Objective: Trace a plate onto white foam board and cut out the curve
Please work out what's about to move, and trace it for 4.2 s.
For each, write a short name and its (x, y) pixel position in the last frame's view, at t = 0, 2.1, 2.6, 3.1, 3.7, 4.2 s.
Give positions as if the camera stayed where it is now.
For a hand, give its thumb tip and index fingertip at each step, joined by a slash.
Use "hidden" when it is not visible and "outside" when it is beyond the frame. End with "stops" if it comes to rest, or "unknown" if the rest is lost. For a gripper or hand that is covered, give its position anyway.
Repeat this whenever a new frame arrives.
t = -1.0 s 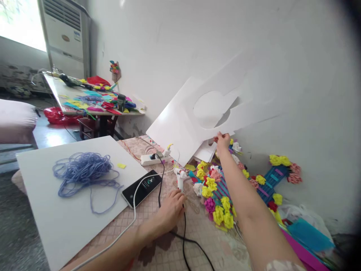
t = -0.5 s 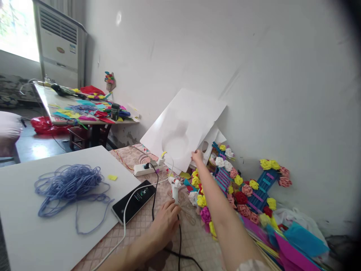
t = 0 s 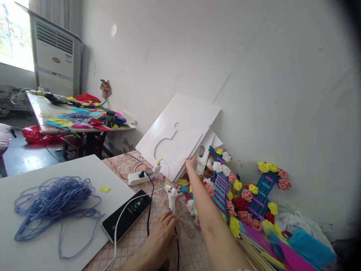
large white foam board: (196, 114) (273, 102) (225, 112) (194, 119) stops
narrow rectangular white foam board: (216, 142) (216, 142) (216, 142) (215, 142) (227, 138) (221, 137)
left hand: (170, 240)/(180, 226) (168, 235)/(179, 228) (170, 233)/(179, 228) (175, 247)/(184, 239) (181, 246)/(182, 238) (172, 242)/(179, 237)

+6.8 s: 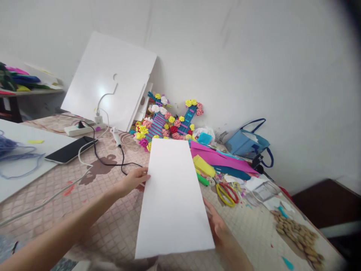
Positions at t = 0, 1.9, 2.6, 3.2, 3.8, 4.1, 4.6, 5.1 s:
narrow rectangular white foam board: (172, 188) (174, 208) (171, 206) (167, 212) (152, 213) (157, 214) (169, 206) (174, 208)
green utility knife: (202, 180) (202, 180) (202, 180) (202, 180) (201, 170) (206, 176) stops
left hand: (155, 176)/(156, 175) (157, 190)/(155, 178) (153, 189)/(151, 178) (150, 196)/(148, 180) (128, 206)/(127, 184) (136, 205)/(135, 185) (152, 191)/(151, 179) (156, 244)/(174, 219)
right hand: (215, 225)/(202, 198) (250, 187)/(261, 190) unknown

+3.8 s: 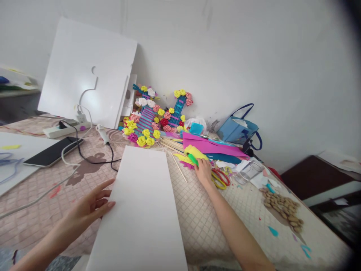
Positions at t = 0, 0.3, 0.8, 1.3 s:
narrow rectangular white foam board: (143, 205) (148, 204) (162, 196) (166, 198)
left hand: (115, 201)/(115, 180) (123, 199)/(124, 180) (142, 184)/(142, 173) (150, 233)/(165, 207)
right hand: (195, 164)/(194, 161) (181, 169)/(182, 170) (190, 161)/(190, 161) (236, 172)/(239, 172)

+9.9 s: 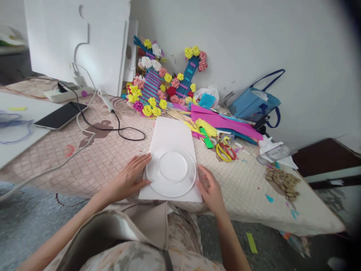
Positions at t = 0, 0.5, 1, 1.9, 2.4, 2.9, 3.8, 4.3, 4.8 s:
white plate: (171, 169) (173, 171) (176, 170) (173, 168) (167, 159) (160, 142) (161, 138) stops
left hand: (149, 181)/(153, 159) (150, 181)/(153, 159) (154, 197)/(165, 174) (149, 172)/(155, 156) (146, 170)/(150, 154) (145, 165)/(148, 152) (147, 132)/(145, 125) (145, 109)/(148, 109) (143, 107)/(145, 108)
right hand: (198, 181)/(200, 167) (197, 181)/(197, 168) (208, 167)/(207, 159) (208, 136)/(209, 132) (171, 114)/(168, 115) (164, 113)/(162, 113) (165, 113)/(164, 113) (168, 112)/(165, 113) (177, 107)/(177, 110)

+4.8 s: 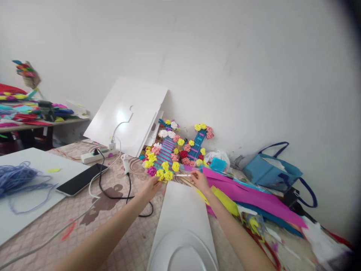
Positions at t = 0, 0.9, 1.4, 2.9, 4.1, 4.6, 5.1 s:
white plate: (184, 256) (184, 256) (184, 256) (184, 256) outside outside outside
white and pink pen: (184, 175) (210, 215) (207, 219) (234, 216) (224, 221) stops
left hand: (158, 172)/(160, 172) (196, 222)/(196, 223) (193, 226)/(190, 230) (191, 220)/(185, 238) outside outside outside
right hand: (191, 174)/(191, 176) (206, 216)/(200, 214) (202, 219)/(198, 220) (237, 209)/(232, 218) (220, 213)/(212, 215) stops

